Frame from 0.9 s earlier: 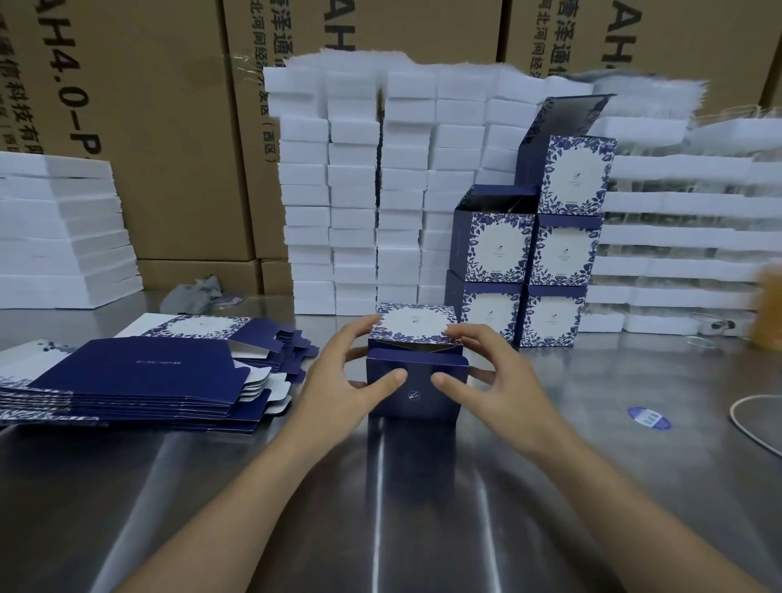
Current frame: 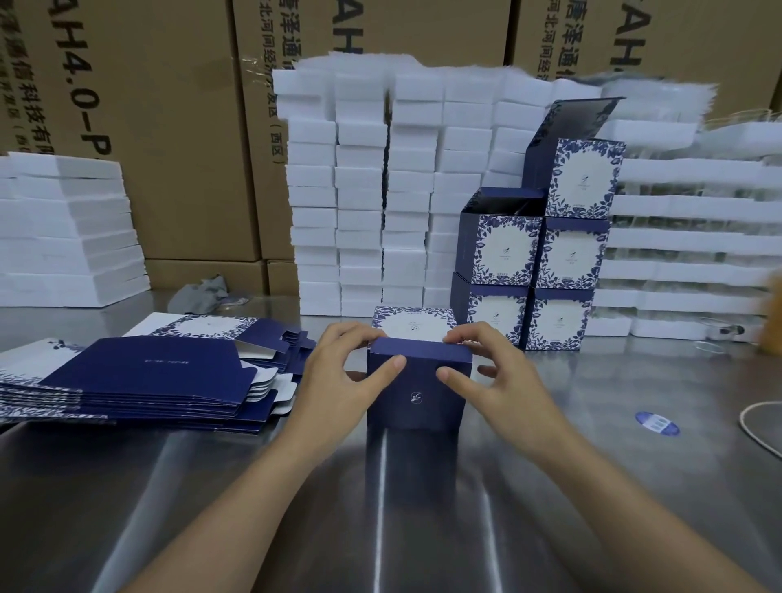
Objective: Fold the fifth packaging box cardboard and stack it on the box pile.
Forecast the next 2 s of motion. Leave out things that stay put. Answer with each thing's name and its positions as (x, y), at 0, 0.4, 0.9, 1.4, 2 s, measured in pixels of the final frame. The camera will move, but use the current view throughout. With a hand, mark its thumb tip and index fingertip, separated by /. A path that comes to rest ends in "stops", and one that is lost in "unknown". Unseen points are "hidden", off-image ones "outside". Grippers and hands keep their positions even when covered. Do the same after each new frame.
navy gift box with white floral panel: (418, 373) (392, 367) (437, 354) (482, 186) (499, 172)
left hand: (398, 356)/(390, 338) (364, 327)/(360, 290) (427, 347)/(430, 324) (391, 360)/(400, 342) (401, 384)/(405, 364)
right hand: (443, 372)/(447, 344) (434, 382)/(424, 338) (415, 377)/(453, 315) (461, 204)/(516, 145) (474, 158)/(527, 128)

